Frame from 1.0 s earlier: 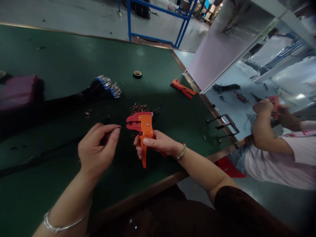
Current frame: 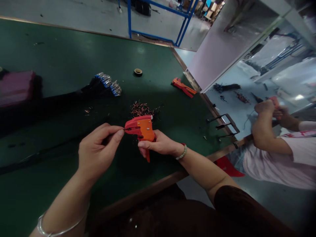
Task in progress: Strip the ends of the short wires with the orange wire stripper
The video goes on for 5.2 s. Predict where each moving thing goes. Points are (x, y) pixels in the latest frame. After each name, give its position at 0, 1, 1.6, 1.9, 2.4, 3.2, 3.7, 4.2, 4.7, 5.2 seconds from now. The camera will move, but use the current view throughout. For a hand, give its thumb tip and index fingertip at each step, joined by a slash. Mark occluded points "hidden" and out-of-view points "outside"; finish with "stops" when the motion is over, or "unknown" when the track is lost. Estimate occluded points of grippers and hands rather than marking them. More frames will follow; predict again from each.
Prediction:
orange and red wire stripper: (143, 130) (147, 126) (146, 127) (146, 126) (148, 124) (150, 124) (149, 125) (148, 126) (147, 128) (146, 130)
short black wire: (123, 129) (123, 126) (124, 129) (124, 127) (116, 123) (116, 123) (118, 124) (120, 126) (124, 129) (126, 130)
left hand: (122, 132)/(125, 133) (121, 130)/(121, 126) (122, 131)/(124, 131) (123, 130)/(125, 128) (114, 126)/(116, 124) (112, 127)/(114, 124) (113, 129)/(115, 124) (117, 131)/(119, 129) (120, 135)/(124, 130) (121, 137)/(126, 131)
right hand: (136, 145)/(143, 152) (136, 142)/(147, 144) (134, 147)/(146, 145) (136, 143)/(145, 145) (142, 140)/(142, 139) (146, 139)/(145, 136) (141, 144)/(145, 140) (142, 141)/(145, 144) (140, 144)/(144, 146) (140, 146)/(144, 147)

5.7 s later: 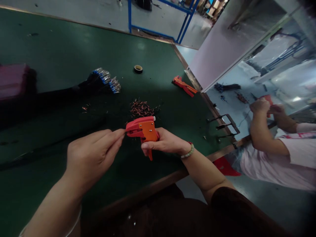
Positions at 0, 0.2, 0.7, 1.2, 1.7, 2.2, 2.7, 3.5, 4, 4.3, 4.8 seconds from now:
orange and red wire stripper: (146, 131) (146, 131) (146, 132) (145, 133) (144, 132) (147, 126) (153, 119) (159, 118) (176, 105) (170, 105) (157, 112)
short black wire: (125, 131) (125, 131) (125, 133) (124, 135) (123, 134) (125, 131) (121, 127) (136, 136) (119, 127) (127, 130) (128, 130)
left hand: (120, 137)/(124, 134) (120, 137)/(124, 134) (119, 139)/(125, 136) (118, 138)/(126, 138) (121, 137)/(125, 137) (120, 135)/(124, 133) (116, 131)/(118, 129) (131, 141)/(134, 137) (116, 133)/(119, 128) (122, 136)/(124, 132) (123, 137)/(127, 132)
right hand: (139, 149)/(145, 150) (139, 149)/(145, 151) (139, 150)/(145, 150) (138, 152)/(146, 151) (131, 152)/(138, 146) (134, 142)/(142, 140) (145, 141)/(141, 131) (141, 136)/(145, 128) (158, 113)/(161, 112) (157, 113)/(159, 110) (152, 124)/(152, 119)

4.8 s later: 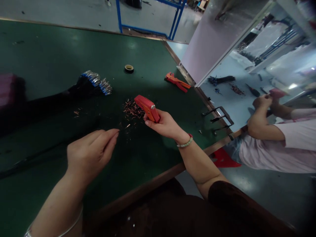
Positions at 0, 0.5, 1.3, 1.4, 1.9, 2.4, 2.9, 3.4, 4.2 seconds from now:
orange and red wire stripper: (149, 110) (149, 118) (151, 115) (153, 112) (145, 120) (144, 120) (143, 123) (142, 125) (142, 127)
short black wire: (120, 130) (132, 135) (133, 135) (131, 134) (133, 136) (132, 134) (127, 134) (131, 136) (129, 138)
left hand: (115, 138)/(119, 132) (127, 141)/(131, 138) (133, 138)/(133, 139) (131, 137)/(132, 137) (135, 139)/(135, 136) (133, 137)/(133, 135) (126, 133)/(126, 135) (131, 136)/(129, 136) (128, 137)/(127, 138)
right hand: (144, 122)/(145, 118) (133, 135)/(137, 133) (135, 129)/(138, 129) (137, 126)/(140, 126) (132, 138)/(135, 133) (132, 136)/(135, 134) (131, 142)/(136, 137) (130, 142)/(134, 139) (130, 143)/(134, 142)

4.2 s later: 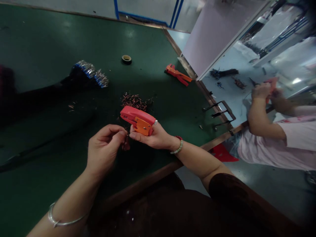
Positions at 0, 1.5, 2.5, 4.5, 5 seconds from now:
orange and red wire stripper: (141, 122) (145, 117) (145, 118) (144, 109) (142, 112)
short black wire: (127, 134) (130, 131) (130, 131) hidden (102, 117)
right hand: (128, 138)/(132, 137) (131, 133)/(135, 131) (131, 134)/(129, 129) (131, 123)/(138, 117) (142, 131)/(135, 121)

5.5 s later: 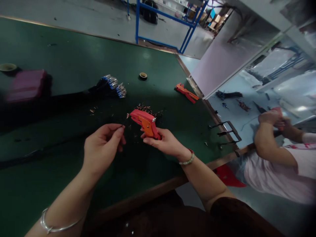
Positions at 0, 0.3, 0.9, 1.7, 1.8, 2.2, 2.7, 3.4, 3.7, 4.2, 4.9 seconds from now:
orange and red wire stripper: (146, 124) (146, 124) (143, 126) (145, 127) (144, 127) (145, 127) (166, 116) (150, 127) (148, 129) (147, 132) (146, 135)
short black wire: (124, 125) (127, 126) (135, 133) (139, 138) (139, 139) (139, 139) (123, 128) (123, 127) (123, 125) (128, 131) (127, 136)
left hand: (124, 129)/(124, 128) (125, 129)/(125, 130) (136, 138)/(137, 135) (137, 142)/(142, 139) (137, 143)/(142, 139) (138, 143)/(142, 140) (120, 137)/(123, 130) (119, 133)/(121, 127) (117, 132)/(121, 126) (124, 136)/(128, 133) (127, 139)/(128, 140)
right hand: (141, 140)/(142, 135) (141, 141)/(141, 137) (144, 145)/(137, 141) (139, 141)/(140, 144) (138, 141)/(142, 146) (138, 140)/(143, 148) (154, 132)/(152, 126) (144, 138)/(143, 138) (147, 144)/(137, 138) (143, 147)/(138, 147) (140, 152)/(145, 155)

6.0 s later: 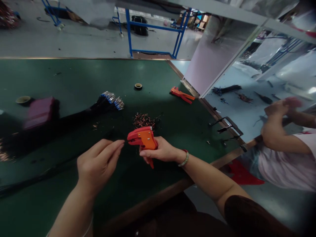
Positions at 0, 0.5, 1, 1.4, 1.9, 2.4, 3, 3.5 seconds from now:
orange and red wire stripper: (145, 139) (149, 140) (149, 139) (154, 134) (147, 136) (147, 138) (147, 140) (146, 141)
short black wire: (124, 141) (114, 135) (115, 138) (124, 138) (126, 138) (123, 139) (127, 142) (128, 143)
left hand: (120, 146)/(123, 142) (108, 141)/(112, 135) (113, 141)/(117, 138) (121, 143)/(126, 141) (122, 144)/(125, 140) (118, 145)/(122, 140) (123, 146)/(127, 143) (122, 150)/(129, 145)
right hand: (138, 156)/(143, 154) (145, 152)/(141, 146) (143, 158)/(146, 156) (143, 149)/(153, 154) (141, 153)/(143, 154) (143, 157)/(145, 157) (143, 158)/(146, 161) (142, 158)/(147, 160)

